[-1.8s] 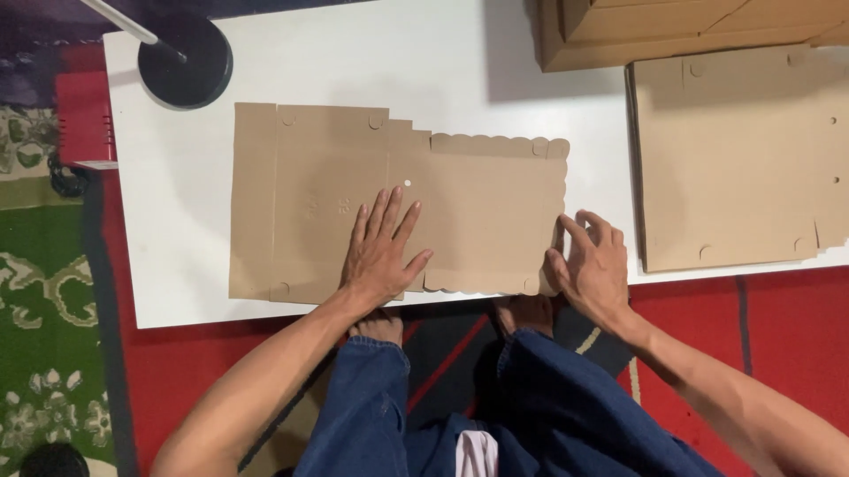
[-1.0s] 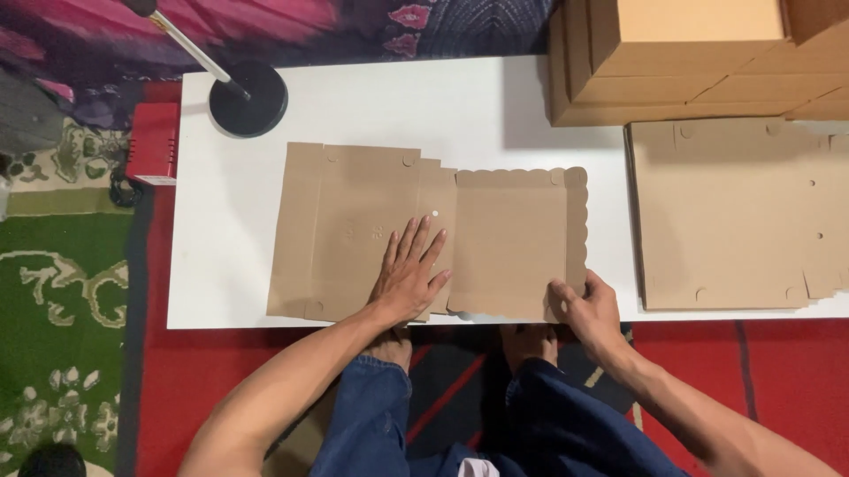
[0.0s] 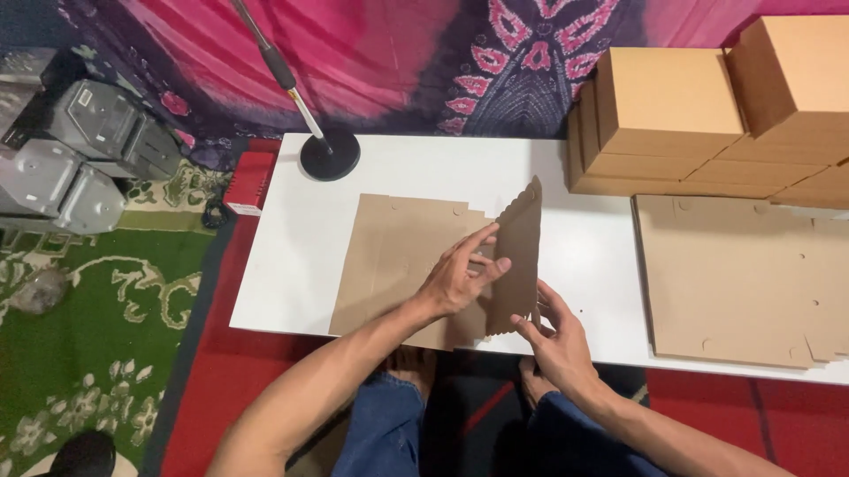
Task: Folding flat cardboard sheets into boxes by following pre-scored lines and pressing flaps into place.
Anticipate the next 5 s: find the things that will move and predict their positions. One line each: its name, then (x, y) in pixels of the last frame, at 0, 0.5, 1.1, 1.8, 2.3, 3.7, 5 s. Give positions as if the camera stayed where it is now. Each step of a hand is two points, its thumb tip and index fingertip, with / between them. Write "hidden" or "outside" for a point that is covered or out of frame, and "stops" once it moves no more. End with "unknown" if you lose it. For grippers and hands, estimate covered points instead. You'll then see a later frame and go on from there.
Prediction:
flat brown cardboard box blank with scalloped edge: (444, 268) (421, 275) (418, 269) (412, 264) (412, 262) (420, 288) (422, 277)
left hand: (506, 265)/(494, 225) (496, 295)/(488, 245) (434, 281)/(433, 249) (413, 283)/(406, 257) (415, 281)/(404, 252) (499, 308)/(476, 262) (500, 303)/(480, 261)
right hand: (513, 322)/(529, 281) (473, 335)/(490, 285) (446, 342)/(464, 284) (448, 327)/(451, 287) (463, 331)/(460, 293) (495, 274)/(497, 275) (498, 276)/(500, 277)

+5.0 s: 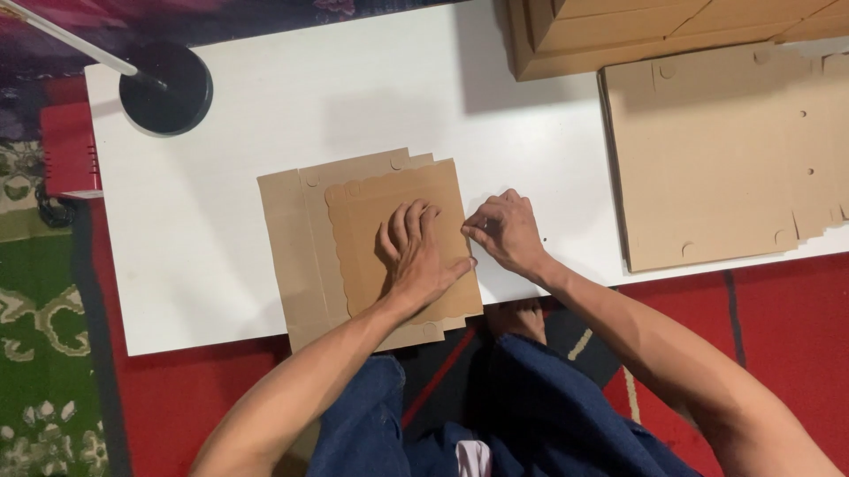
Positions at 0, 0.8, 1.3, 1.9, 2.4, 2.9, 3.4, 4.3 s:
left hand: (472, 262)/(440, 213) (477, 272)/(450, 223) (482, 292)/(457, 243) (478, 270)/(455, 247) (471, 246)/(452, 226) (477, 261)/(454, 237) (480, 286)/(458, 264) (475, 282)/(455, 261)
right hand: (464, 230)/(468, 229) (463, 208)/(464, 209) (460, 180)/(462, 182) (463, 212)/(467, 212) (469, 235)/(473, 234) (468, 227)/(474, 226) (460, 194)/(464, 196) (462, 179)/(464, 182)

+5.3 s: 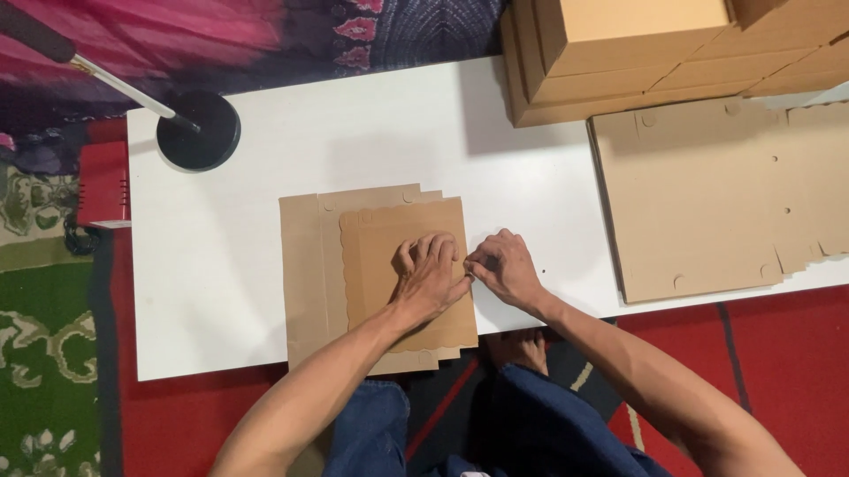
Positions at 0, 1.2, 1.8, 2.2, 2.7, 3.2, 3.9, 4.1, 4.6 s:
flat brown cardboard box blank with scalloped edge: (379, 280) (380, 278) (377, 276) (379, 275) (377, 272) (379, 277) (372, 261) (371, 259) (372, 242)
left hand: (466, 279)/(454, 262) (475, 322)/(453, 288) (474, 319)/(453, 288) (473, 304)/(452, 278) (466, 263)/(449, 228) (460, 239)/(445, 217) (465, 295)/(451, 247) (465, 296)/(456, 256) (447, 327)/(464, 258)
right hand: (466, 264)/(471, 264) (465, 240)/(467, 241) (469, 294)/(475, 293) (463, 258)/(469, 260) (463, 222)/(466, 222) (466, 213)/(468, 213) (468, 254)/(470, 254) (465, 259)/(469, 259) (457, 285)/(463, 283)

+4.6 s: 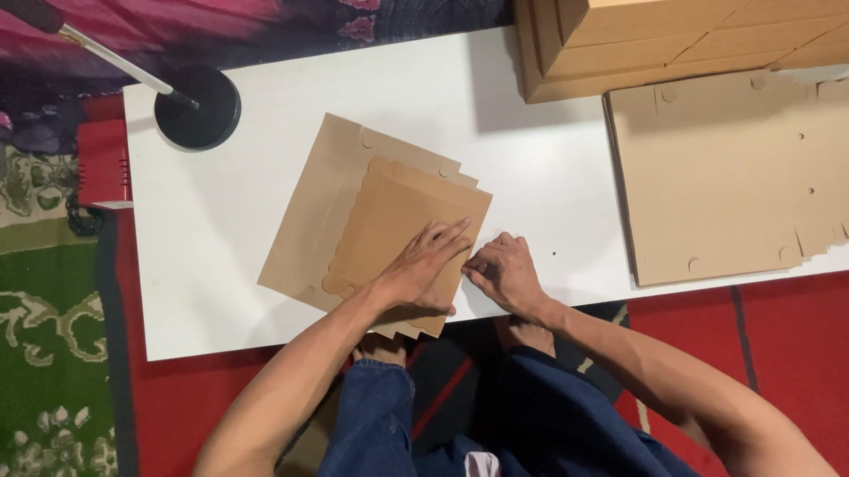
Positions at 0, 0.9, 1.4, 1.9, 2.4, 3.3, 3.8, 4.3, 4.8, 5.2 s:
left hand: (452, 313)/(470, 244) (456, 311)/(463, 251) (457, 304)/(462, 250) (466, 280)/(462, 243) (464, 282)/(460, 247) (454, 310)/(462, 247) (462, 284)/(463, 245) (462, 279)/(464, 248) (454, 289)/(460, 249) (450, 299)/(460, 253)
right hand: (463, 271)/(469, 269) (459, 286)/(464, 272) (456, 289)/(464, 272) (466, 259)/(472, 258) (480, 215)/(484, 219) (481, 219)/(485, 222) (469, 256)/(473, 258) (464, 271)/(469, 274) (473, 237)/(477, 240) (482, 209)/(485, 214)

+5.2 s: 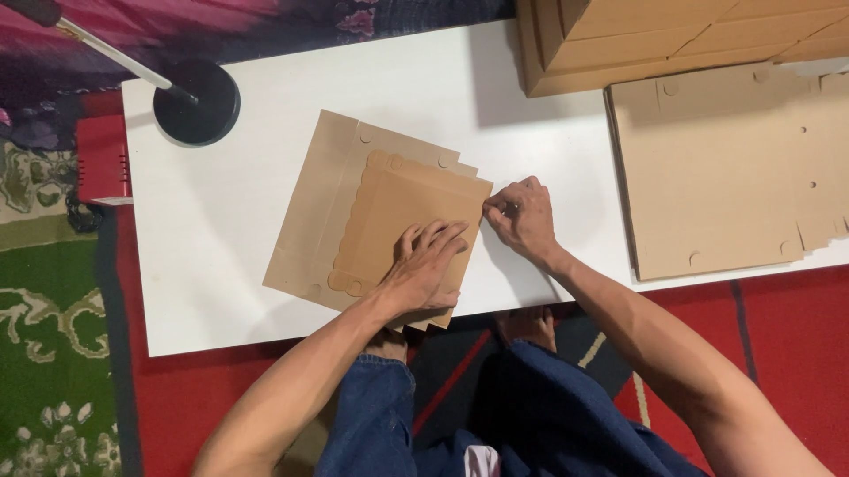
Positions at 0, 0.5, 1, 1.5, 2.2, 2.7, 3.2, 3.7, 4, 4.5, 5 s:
left hand: (451, 295)/(462, 249) (449, 307)/(464, 252) (450, 304)/(465, 250) (453, 296)/(463, 251) (463, 270)/(467, 245) (465, 266)/(467, 241) (455, 284)/(467, 242) (450, 293)/(463, 246) (447, 301)/(463, 249) stops
right hand: (484, 205)/(486, 209) (486, 199)/(490, 204) (489, 205)/(490, 210) (483, 219)/(484, 223) (470, 251)/(475, 252) (466, 259)/(471, 261) (472, 238)/(476, 241) (481, 215)/(483, 220) (484, 206)/(485, 211) (491, 193)/(490, 198) (485, 206)/(485, 210)

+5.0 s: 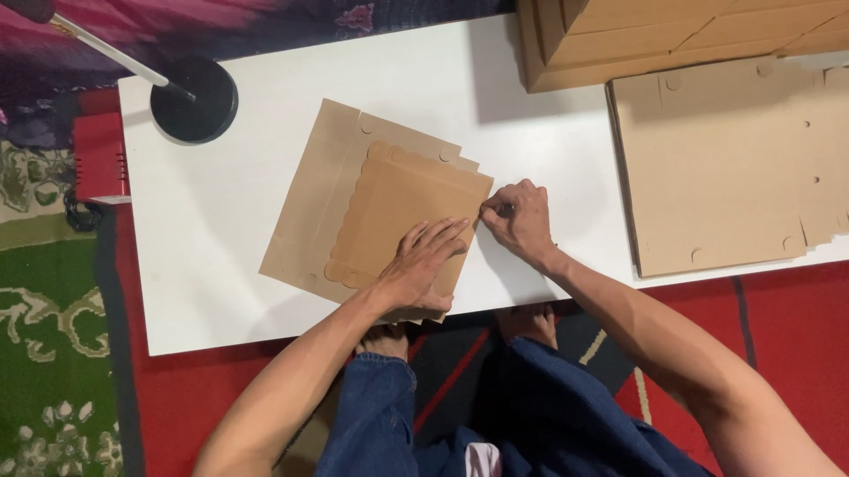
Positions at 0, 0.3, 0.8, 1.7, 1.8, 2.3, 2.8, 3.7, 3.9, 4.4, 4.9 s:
left hand: (447, 302)/(463, 252) (449, 293)/(459, 251) (463, 270)/(466, 236) (466, 253)/(472, 226) (468, 250)/(473, 222) (472, 234)/(464, 209) (470, 245)/(461, 215) (452, 298)/(450, 260) (447, 307)/(449, 262) (453, 297)/(450, 261) (463, 277)/(452, 261)
right hand: (484, 206)/(485, 211) (479, 222)/(479, 225) (471, 248)/(473, 251) (473, 237)/(477, 239) (476, 231)/(479, 233) (476, 227)/(479, 228) (481, 220)/(484, 221) (492, 198)/(493, 201) (493, 198)/(493, 202) (479, 227)/(483, 230) (467, 262)/(474, 263)

